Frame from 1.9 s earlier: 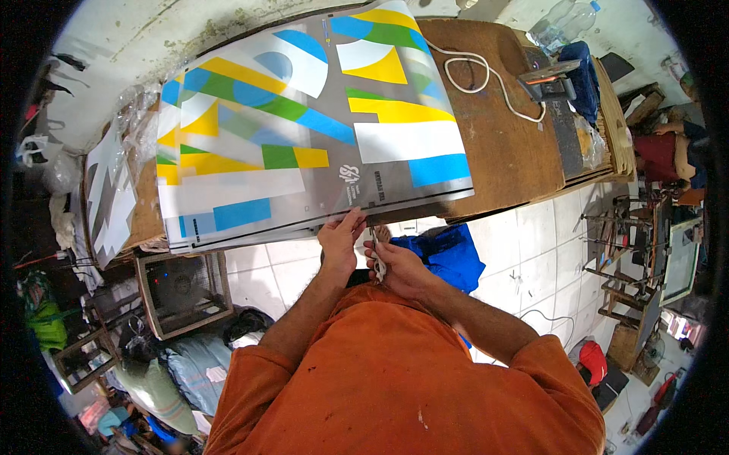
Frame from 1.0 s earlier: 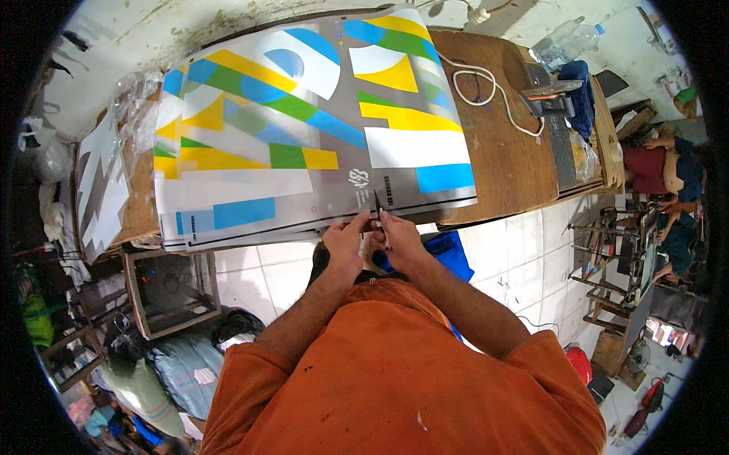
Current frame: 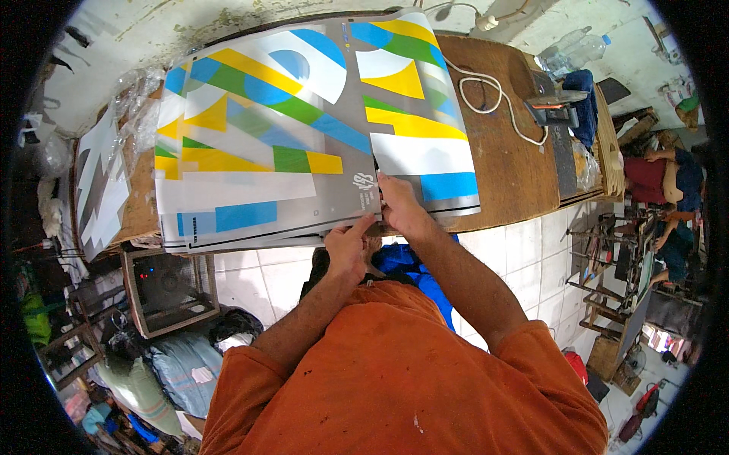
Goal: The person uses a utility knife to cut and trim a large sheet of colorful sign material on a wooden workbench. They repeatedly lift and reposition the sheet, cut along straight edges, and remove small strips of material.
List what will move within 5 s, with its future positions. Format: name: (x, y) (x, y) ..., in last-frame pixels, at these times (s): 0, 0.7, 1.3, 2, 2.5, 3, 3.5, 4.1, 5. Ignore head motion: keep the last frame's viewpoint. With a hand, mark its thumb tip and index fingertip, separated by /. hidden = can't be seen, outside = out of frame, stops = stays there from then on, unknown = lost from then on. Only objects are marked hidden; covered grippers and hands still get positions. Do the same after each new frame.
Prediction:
metal scissors: (379, 179) (373, 136) (361, 74) (362, 54) (363, 32) (403, 109) (387, 173) (344, 184) (459, 182)
long folded colorful printed film: (413, 113) (413, 113) (413, 113) (413, 113) (413, 113) (413, 113) (413, 113) (413, 113) (395, 107)
colorful printed film panel: (277, 139) (267, 127) (249, 80) (230, 73) (223, 84) (224, 92) (242, 142) (206, 149) (195, 167)
left hand: (370, 215)/(369, 216) (370, 215)/(370, 218) (368, 219)/(367, 223) (369, 224)/(371, 225) (364, 231)/(369, 243) (365, 219)/(369, 224) (204, 208)/(204, 208) (186, 224)/(181, 223) (375, 173)/(366, 158)
right hand: (380, 172)/(369, 178) (372, 132)/(369, 138) (360, 74)/(357, 80) (359, 50)/(356, 53) (358, 24)/(355, 27) (393, 106)/(391, 124) (366, 197)/(380, 189) (325, 200)/(340, 195) (434, 180)/(433, 173)

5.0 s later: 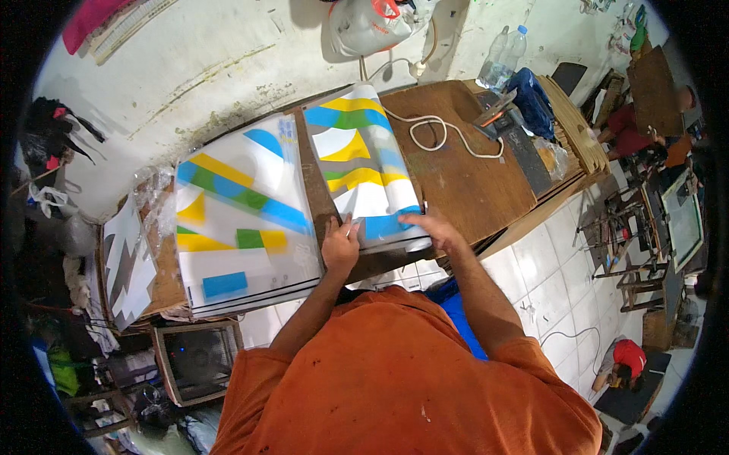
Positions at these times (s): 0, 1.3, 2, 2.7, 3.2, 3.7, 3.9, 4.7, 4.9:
metal scissors: (427, 214) (450, 187) (420, 191) (419, 198) (404, 244) (398, 280) (392, 272) (377, 235) (374, 228)
long folded colorful printed film: (362, 168) (381, 166) (375, 161) (381, 152) stops
colorful printed film panel: hidden (324, 186) (291, 203) (281, 196) stops
left hand: (355, 226)/(347, 216) (270, 263)/(259, 258) (269, 267)/(265, 262) (272, 266)/(270, 262) (361, 242)/(366, 242) (367, 238)/(367, 241) (365, 238)/(365, 242) (370, 235)/(369, 239) (366, 232)/(365, 235)
right hand: (402, 218)/(405, 214) (430, 200)/(451, 191) (405, 212)/(429, 195) (413, 210)/(428, 190) (401, 247)/(394, 250) (395, 264)/(384, 274) (390, 260)/(381, 271) (376, 227)/(372, 238) (375, 221)/(371, 231)

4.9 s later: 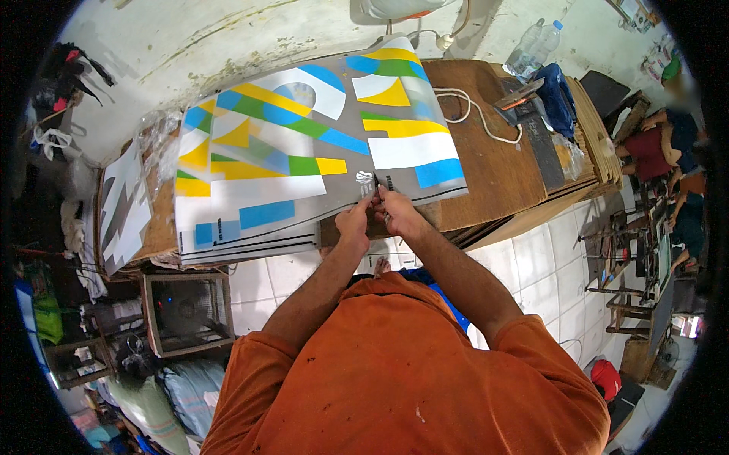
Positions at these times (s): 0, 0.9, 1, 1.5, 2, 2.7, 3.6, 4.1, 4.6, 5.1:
metal scissors: (378, 192) (376, 167) (375, 163) (368, 132) (359, 99) (356, 73) (386, 174) (388, 187) (329, 214) (450, 191)
colorful printed film panel: (287, 148) (287, 150) (287, 149) (287, 145) (285, 139) (282, 140) (288, 161) (285, 153) (240, 167) (245, 164)
left hand: (370, 194)/(368, 198) (365, 196)/(366, 202) (366, 197)/(367, 203) (361, 200)/(367, 206) (363, 197)/(369, 209) (366, 206)/(376, 231) (329, 217)/(338, 219) (283, 215)/(288, 211) (185, 230)/(182, 227) (174, 240)/(160, 239)
right hand: (380, 185)/(375, 195) (375, 160)/(370, 172) (375, 154)/(371, 166) (367, 127)/(362, 134) (356, 97)/(354, 102) (353, 69)/(350, 75) (373, 181)/(386, 192) (368, 203)/(377, 200) (309, 226)/(320, 219) (442, 183)/(450, 188)

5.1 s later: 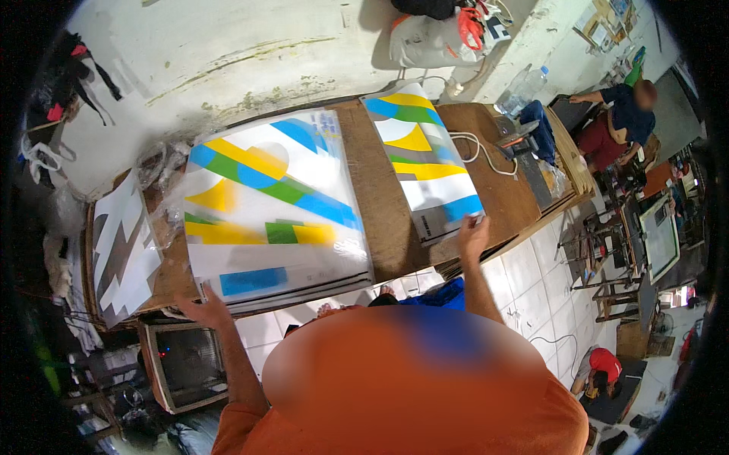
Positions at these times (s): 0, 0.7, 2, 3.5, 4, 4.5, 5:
metal scissors: (476, 221) (461, 191) (479, 191) (440, 211) (472, 195) (446, 271) (426, 279)
long folded colorful printed film: (421, 163) (405, 160) (418, 164) (406, 177) (419, 160) stops
colorful printed film panel: hidden hidden (356, 181) (323, 195) stops
left hand: (200, 288)/(183, 288) (402, 218)/(393, 203) (270, 264)/(236, 247) (307, 239)/(293, 230) (302, 254)/(294, 248) (398, 244)/(399, 244) (402, 246)/(400, 249)
right hand: (469, 215)/(475, 218) (446, 210)/(465, 195) (462, 199)/(476, 194) (430, 232)/(450, 217) (460, 205)/(476, 201) (444, 255)/(432, 262) (425, 266)/(413, 274)

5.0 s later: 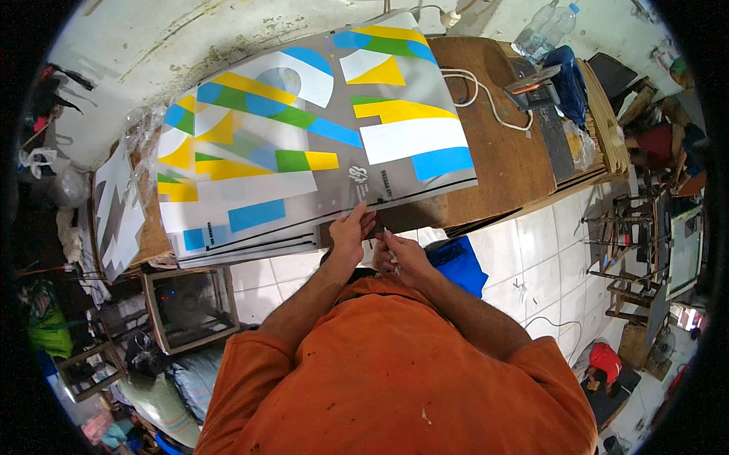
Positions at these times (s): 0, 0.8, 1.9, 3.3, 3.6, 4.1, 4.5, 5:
metal scissors: (388, 248) (380, 213) (373, 163) (353, 81) (350, 71) (347, 57) (347, 53) (346, 40)
colorful printed film panel: (276, 141) (236, 162) (212, 157) (233, 113) (239, 115) (247, 125) stops
left hand: (363, 205)/(363, 207) (364, 203)/(366, 207) (359, 199)/(359, 208) (347, 206)/(348, 218) (346, 206)/(351, 220) (348, 209)/(349, 228) (336, 204)/(336, 229) (325, 207)/(325, 234)
right hand: (387, 232)/(375, 239) (382, 206)/(374, 216) (375, 157)/(371, 167) (351, 73)/(350, 80) (348, 64)/(349, 70) (345, 53)/(345, 59) (345, 48)/(344, 55) (345, 35)/(343, 41)

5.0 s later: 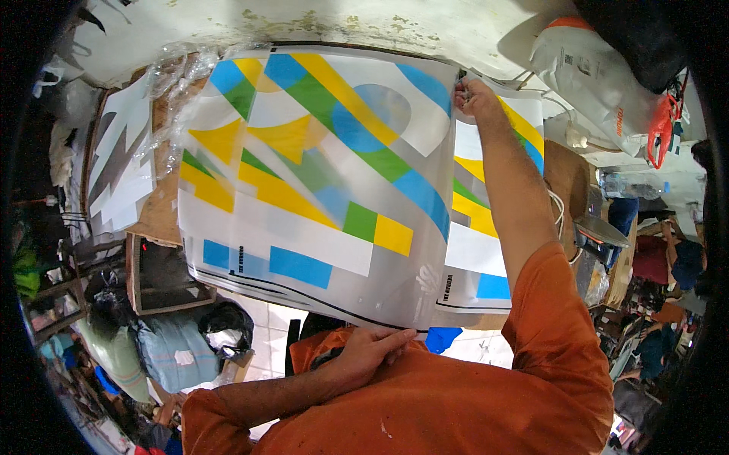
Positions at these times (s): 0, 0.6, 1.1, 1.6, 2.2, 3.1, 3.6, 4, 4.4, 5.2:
metal scissors: (461, 83) (445, 253) (424, 265) (405, 266) (505, 273) (462, 270) (444, 310) (437, 303) (400, 284) (364, 280)
long folded colorful printed film: (492, 199) (492, 199) (492, 199) (492, 199) (474, 200) (455, 163) (316, 225) (300, 202) (288, 185) (290, 182)
colorful printed film panel: (347, 188) (321, 256) (212, 406) (229, 247) outside outside outside hidden hidden hidden
left hand: (413, 331)/(404, 353) (406, 309)/(407, 318) (225, 239)/(216, 226) (189, 250)/(181, 244) (428, 265)/(417, 232) (379, 287)/(410, 213) (188, 262)/(171, 222) (211, 250)/(206, 222) (183, 206)/(180, 186) (184, 206)/(182, 190)
right hand: (462, 76)/(458, 82) (431, 258)/(427, 260) (400, 270)/(416, 264) (398, 264)/(409, 261) (490, 278)/(508, 279) (480, 257)/(468, 251) (461, 303)/(430, 291) (405, 303)/(425, 299) (368, 288)/(389, 285) (347, 291)/(369, 292)

